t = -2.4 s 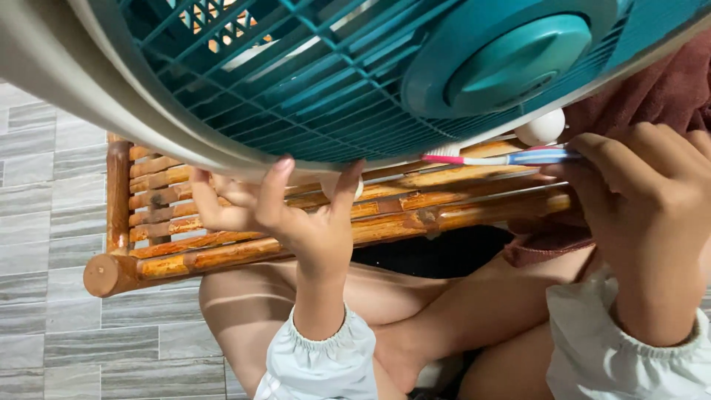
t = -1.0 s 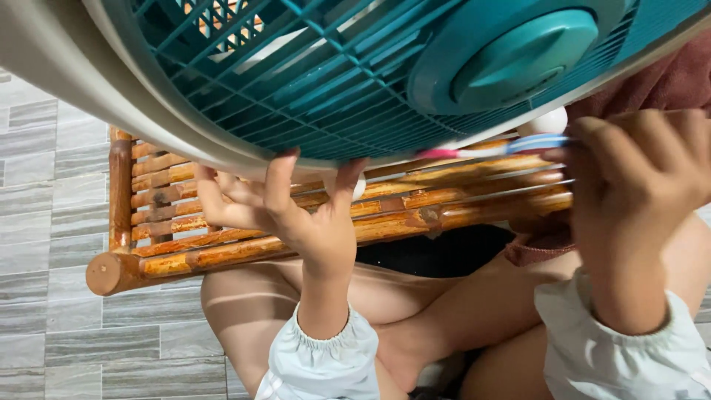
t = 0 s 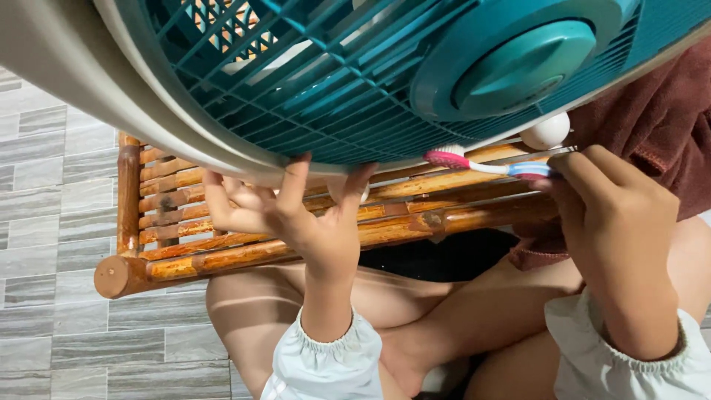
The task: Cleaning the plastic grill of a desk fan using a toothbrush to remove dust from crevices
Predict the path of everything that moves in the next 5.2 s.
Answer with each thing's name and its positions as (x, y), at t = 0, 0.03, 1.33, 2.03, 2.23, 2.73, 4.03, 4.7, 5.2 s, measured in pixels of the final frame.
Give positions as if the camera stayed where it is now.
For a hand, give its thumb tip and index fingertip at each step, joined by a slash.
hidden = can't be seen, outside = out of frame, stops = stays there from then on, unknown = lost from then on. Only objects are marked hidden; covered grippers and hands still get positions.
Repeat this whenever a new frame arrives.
pink, white and blue toothbrush: (511, 170) (512, 169) (680, 109) outside (668, 74) (666, 83) stops
white desk fan with teal grill: (364, 67) (364, 66) (361, 48) (351, 50) (350, 50) (355, 51) (352, 49) (365, 48) (357, 44)
right hand: (546, 177)/(557, 164) (545, 176)/(556, 163) (710, 115)/outside (657, 80)/(695, 36) (660, 83)/(700, 43) (695, 85)/(697, 76) (690, 79)/(706, 70) (666, 84)/(705, 56) unknown

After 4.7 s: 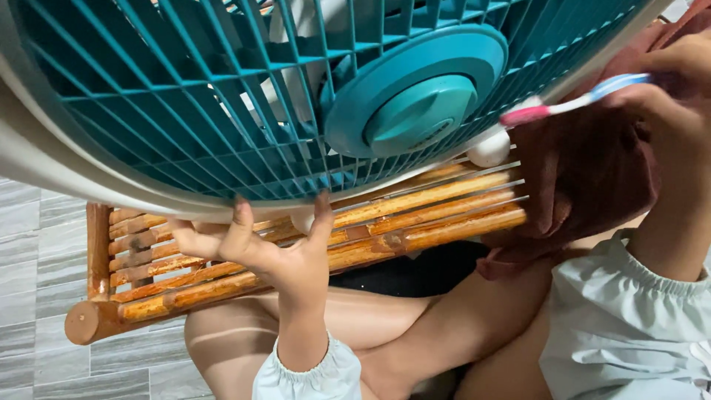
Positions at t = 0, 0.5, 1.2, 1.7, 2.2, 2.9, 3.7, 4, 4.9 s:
pink, white and blue toothbrush: (592, 97) (597, 98) (602, 99) (565, 112) (553, 118) (559, 117) (573, 113) (561, 122) (533, 129)

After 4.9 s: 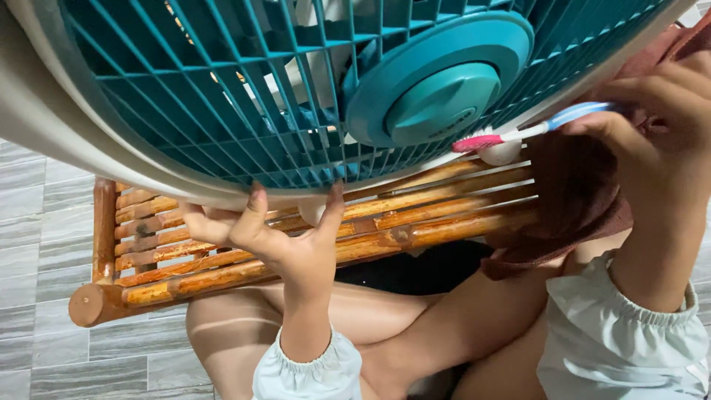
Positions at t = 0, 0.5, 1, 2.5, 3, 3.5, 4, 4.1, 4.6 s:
pink, white and blue toothbrush: (548, 127) (547, 129) (571, 116) (547, 132) (545, 122) (533, 130) (526, 134) (527, 134) (540, 126)
right hand: (563, 118)/(604, 95) (561, 127)/(603, 100) (571, 117)/(609, 91) (565, 125)/(603, 102) (551, 120)/(594, 100) (545, 123)/(586, 102) (541, 133)/(579, 106) (549, 125)/(585, 103) (545, 129)/(583, 99)

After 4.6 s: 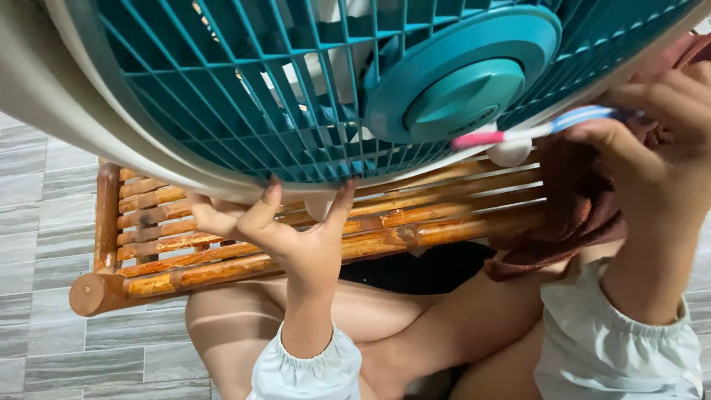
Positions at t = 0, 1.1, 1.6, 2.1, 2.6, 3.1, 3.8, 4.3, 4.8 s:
pink, white and blue toothbrush: (551, 128) (507, 147) (508, 143) (514, 147) (526, 137) (514, 147) (565, 131) (553, 137) (531, 163)
left hand: (350, 177)/(280, 196) (342, 179)/(272, 193) (345, 174)/(274, 196) (304, 194)/(303, 195) (296, 193)/(262, 175) (289, 193)/(274, 175) (288, 196)/(266, 175) (289, 195)/(275, 178) (289, 195)/(273, 177)
right hand: (557, 131)/(596, 103) (528, 137)/(573, 118) (524, 137)/(562, 114) (537, 135)/(578, 121) (559, 126)/(587, 116) (537, 135)/(575, 125) (602, 141)/(625, 102) (609, 135)/(618, 104) (566, 158)/(582, 156)

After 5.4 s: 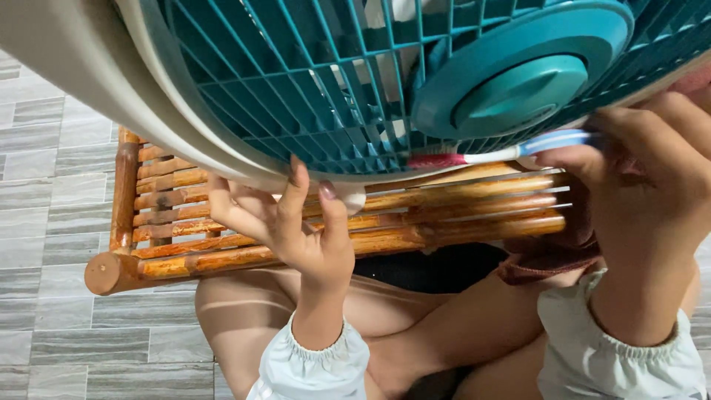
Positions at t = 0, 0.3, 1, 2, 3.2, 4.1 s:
pink, white and blue toothbrush: (518, 150) (518, 146) (518, 150) (477, 169) (483, 166) (475, 179)
right hand: (540, 142)/(586, 126) (548, 126)/(595, 121) (541, 145)/(585, 129) (495, 154)/(544, 152) (512, 150)/(558, 137) (493, 168)/(537, 160)

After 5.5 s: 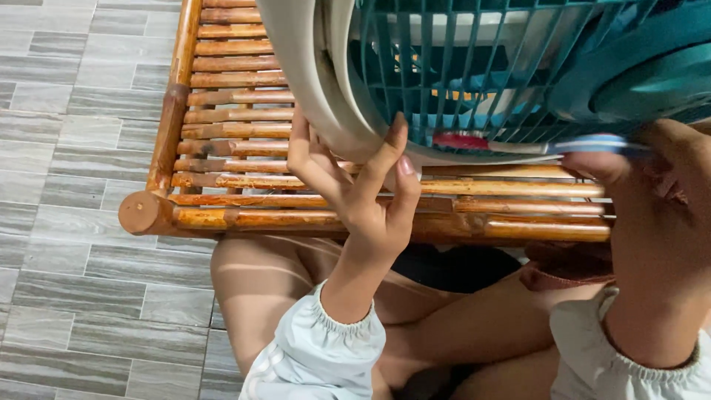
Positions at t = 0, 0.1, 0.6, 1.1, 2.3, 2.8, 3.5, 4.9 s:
pink, white and blue toothbrush: (547, 148) (541, 153) (533, 164) (508, 164) (506, 175) (507, 178) (516, 179) (517, 152)
white desk fan with teal grill: (520, 58) (518, 60) (512, 69) (516, 70) (517, 74) (521, 73) stops
left hand: (403, 156)/(411, 130) (404, 157)/(409, 132) (400, 162)/(408, 135) (403, 168)/(415, 143) (407, 169)/(419, 140) (409, 172)/(422, 142) (410, 171)/(425, 143) (413, 173)/(404, 141)
right hand: (584, 146)/(632, 135) (577, 151)/(619, 146) (563, 158)/(606, 162) (508, 161)/(576, 161) (521, 167)/(558, 173) (543, 184)/(560, 173) (556, 183)/(570, 171) (584, 160)/(590, 121)

